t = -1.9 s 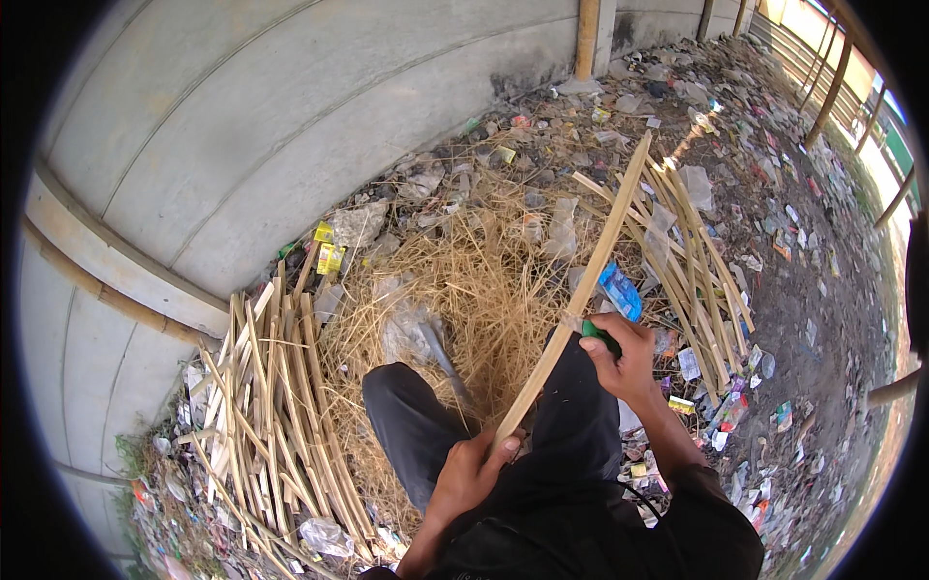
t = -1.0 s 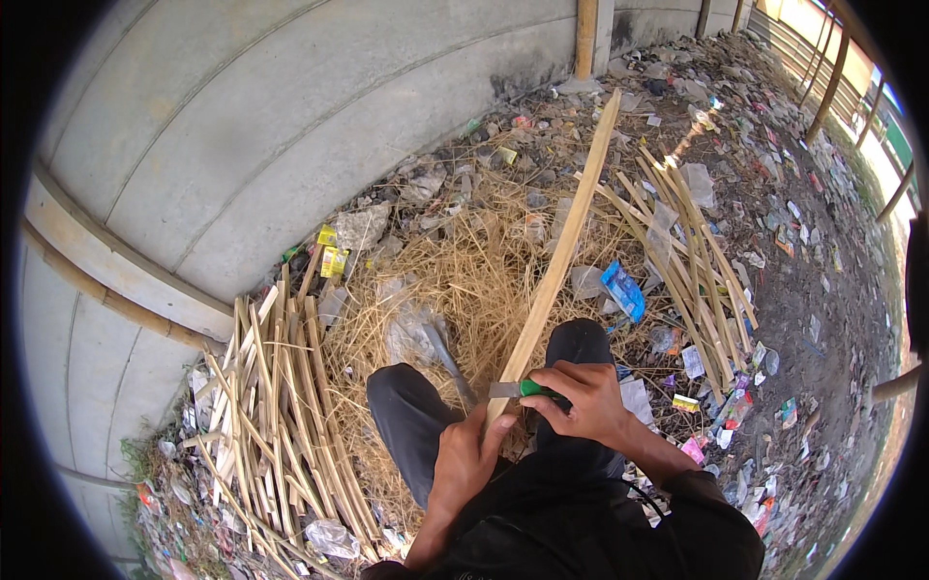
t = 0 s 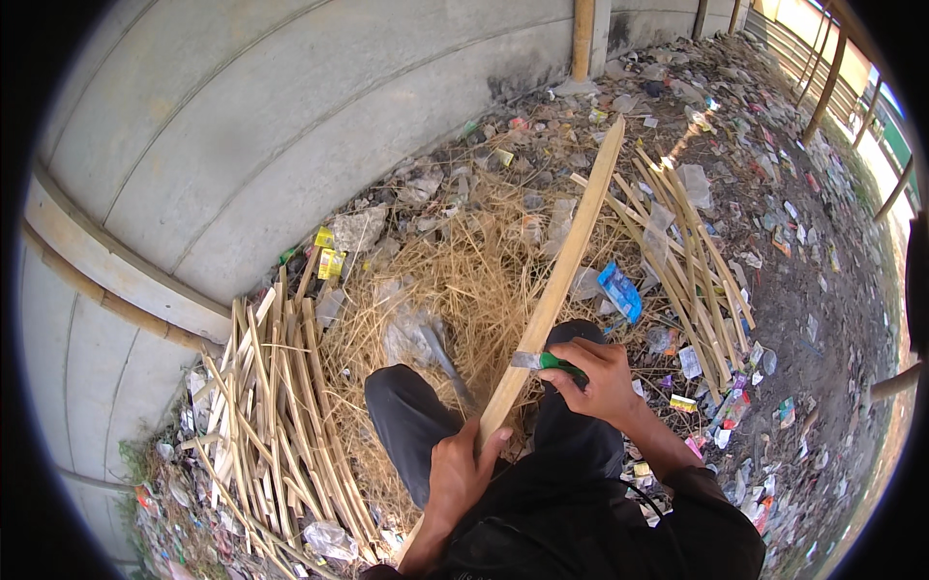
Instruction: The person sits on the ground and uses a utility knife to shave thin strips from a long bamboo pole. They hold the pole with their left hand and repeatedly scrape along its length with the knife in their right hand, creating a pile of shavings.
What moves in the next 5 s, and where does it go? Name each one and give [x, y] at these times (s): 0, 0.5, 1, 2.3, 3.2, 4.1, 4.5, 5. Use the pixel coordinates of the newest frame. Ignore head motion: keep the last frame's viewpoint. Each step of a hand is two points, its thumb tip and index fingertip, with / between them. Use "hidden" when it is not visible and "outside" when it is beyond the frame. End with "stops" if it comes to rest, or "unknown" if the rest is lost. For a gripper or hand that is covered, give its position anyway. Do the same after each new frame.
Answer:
long pointed bamboo slat: [540, 325] [545, 346] [536, 335] [529, 311] [538, 357] [533, 331] [536, 339] [530, 331]
green utility knife: [549, 362] [633, 275] [577, 329] [537, 370] [635, 263] [545, 366] [599, 318] [534, 380]
left hand: [509, 429]/[485, 428] [503, 455]/[477, 463] [499, 435]/[465, 433] [506, 411]/[490, 383] [497, 451]/[486, 431] [504, 428]/[489, 403] [499, 449]/[492, 429] [499, 428]/[495, 412]
right hand: [539, 377]/[549, 358] [616, 287]/[622, 277] [538, 345]/[544, 344] [530, 384]/[541, 363] [623, 271]/[629, 261] [538, 376]/[550, 356] [587, 325]/[595, 310] [528, 393]/[538, 373]

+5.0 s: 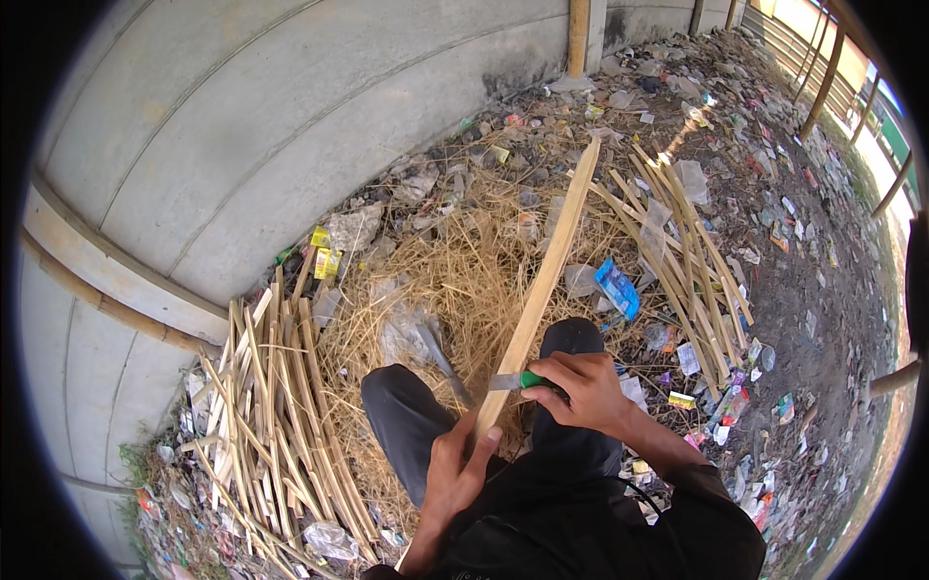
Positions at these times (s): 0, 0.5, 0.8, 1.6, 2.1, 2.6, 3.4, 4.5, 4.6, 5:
long pointed bamboo slat: [525, 331] [523, 351] [510, 349] [515, 350] [517, 347] [515, 339] [512, 345] [514, 327] [513, 327] [505, 332]
green utility knife: [530, 380] [593, 288] [576, 327] [561, 327] [545, 358] [529, 381] [531, 375] [518, 383] stops
left hand: [495, 428]/[491, 412] [490, 444]/[483, 426] [484, 439]/[471, 421] [491, 441]/[476, 423] [493, 442]/[473, 422] [494, 432]/[472, 416] [493, 433]/[468, 421] [496, 421]/[471, 413] [495, 422]/[470, 413] [485, 428]/[463, 415]
right hand: [524, 392]/[534, 373] [579, 308]/[588, 294] [566, 338]/[574, 321] [557, 332]/[567, 319] [540, 369]/[549, 352] [527, 387]/[536, 370] [526, 385]/[535, 370] [508, 397]/[520, 378] stops

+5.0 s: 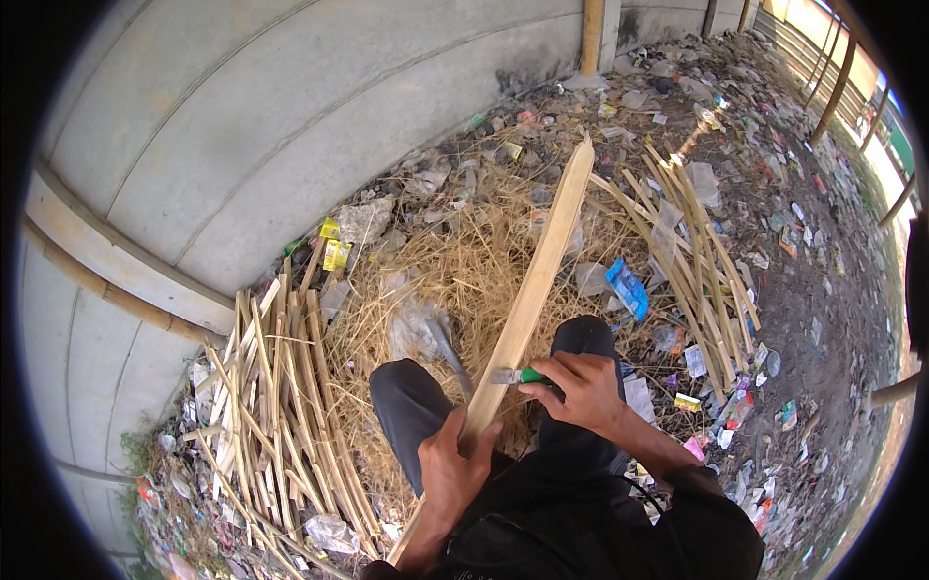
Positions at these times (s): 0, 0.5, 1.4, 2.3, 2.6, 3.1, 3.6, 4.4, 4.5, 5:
long pointed bamboo slat: [518, 329] [515, 376] [519, 327] [511, 349] [516, 342] [533, 345] [537, 348] [557, 345] [566, 336] [537, 266]
green utility knife: [528, 376] [642, 260] [527, 381] [570, 328] [571, 353] [582, 337] [588, 334] [617, 318] [621, 315] [557, 377]
left hand: [495, 425]/[474, 412] [491, 458]/[469, 443] [502, 424]/[478, 409] [497, 435]/[474, 420] [499, 427]/[474, 416] [493, 420]/[490, 413] [502, 427]/[486, 397] [476, 478]/[446, 431] [472, 476]/[442, 442] [488, 431]/[462, 425]
right hand: [521, 389]/[533, 370] [627, 265]/[634, 264] [519, 395]/[530, 374] [559, 339]/[569, 324] [543, 359]/[545, 340] [551, 343]/[540, 343] [563, 335]/[554, 343] [591, 313]/[582, 320] [597, 308]/[585, 313] [548, 386]/[556, 365]

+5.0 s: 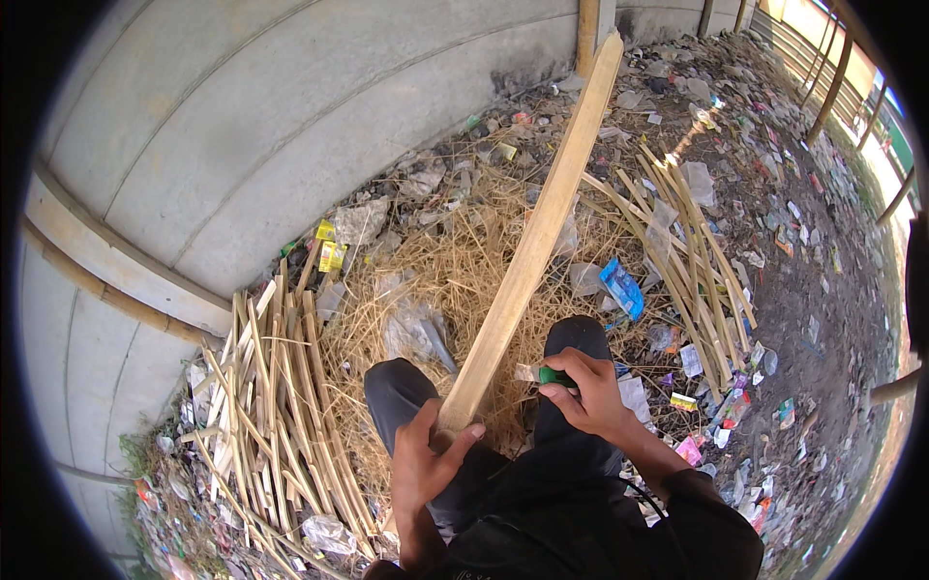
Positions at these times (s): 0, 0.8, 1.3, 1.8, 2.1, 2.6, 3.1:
long pointed bamboo slat: [528, 265] [539, 268] [544, 273] [539, 281] [555, 287] [540, 285] [536, 294]
green utility knife: [549, 376] [534, 366] [554, 346] [549, 369] [530, 384] [535, 366] [555, 338]
left hand: [480, 430]/[455, 424] [496, 417]/[465, 425] [495, 427]/[466, 434] [489, 431]/[472, 435] [497, 431]/[473, 437] [495, 432]/[469, 439] [488, 438]/[464, 445]
right hand: [539, 385]/[547, 363] [523, 380]/[539, 359] [550, 348]/[563, 331] [540, 377]/[551, 357] [521, 396]/[531, 372] [526, 380]/[538, 358] [545, 348]/[560, 331]

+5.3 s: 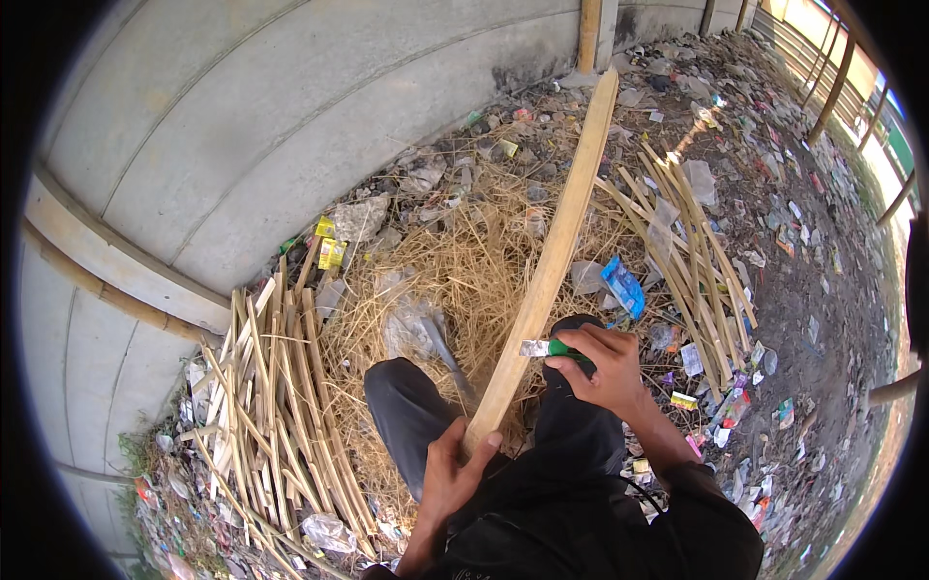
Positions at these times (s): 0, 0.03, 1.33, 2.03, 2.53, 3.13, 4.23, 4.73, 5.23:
long pointed bamboo slat: [539, 299] [536, 298] [551, 303] [549, 287] [545, 289] [534, 301] [531, 307] [537, 302] [529, 332]
green utility knife: [557, 348] [555, 349] [570, 345] [538, 385] [529, 387] [544, 363] [533, 381] [530, 382] [589, 329]
left hand: [496, 433]/[486, 435] [496, 434]/[486, 437] [508, 419]/[478, 397] [515, 408]/[500, 383] [516, 405]/[498, 382] [501, 420]/[487, 404] [499, 418]/[476, 403] [506, 413]/[480, 403] [497, 430]/[473, 424]
right hand: [539, 369]/[554, 349] [541, 367]/[555, 347] [532, 351]/[529, 349] [525, 400]/[535, 378] [520, 400]/[530, 377] [532, 375]/[547, 352] [520, 395]/[534, 372] [523, 392]/[537, 371] [578, 338]/[591, 322]

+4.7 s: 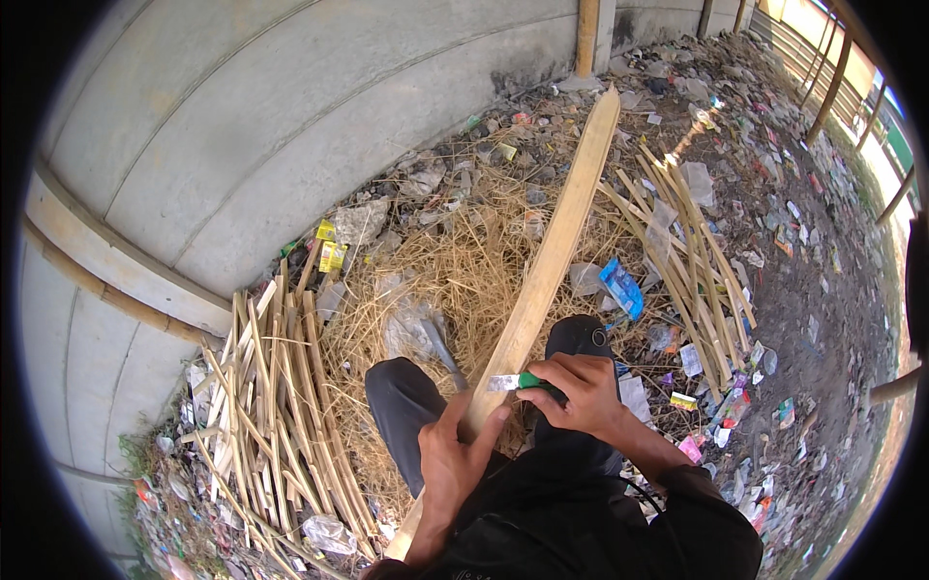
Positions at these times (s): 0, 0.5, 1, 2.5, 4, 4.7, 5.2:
long pointed bamboo slat: [534, 302] [527, 331] [530, 306] [539, 323] [483, 344] [521, 314] [519, 317]
green utility knife: [528, 380] [586, 327] [522, 386] [570, 346] [568, 325] [516, 385] [519, 384]
left hand: [504, 410]/[479, 401] [496, 428]/[473, 422] [514, 413]/[477, 400] [511, 408]/[482, 395] [476, 396]/[457, 394] [502, 401]/[487, 387] [500, 403]/[493, 391]
right hand: [521, 390]/[535, 369] [575, 336]/[588, 320] [514, 401]/[523, 378] [531, 351]/[529, 352] [558, 339]/[576, 319] [508, 400]/[516, 376] [511, 397]/[522, 377]

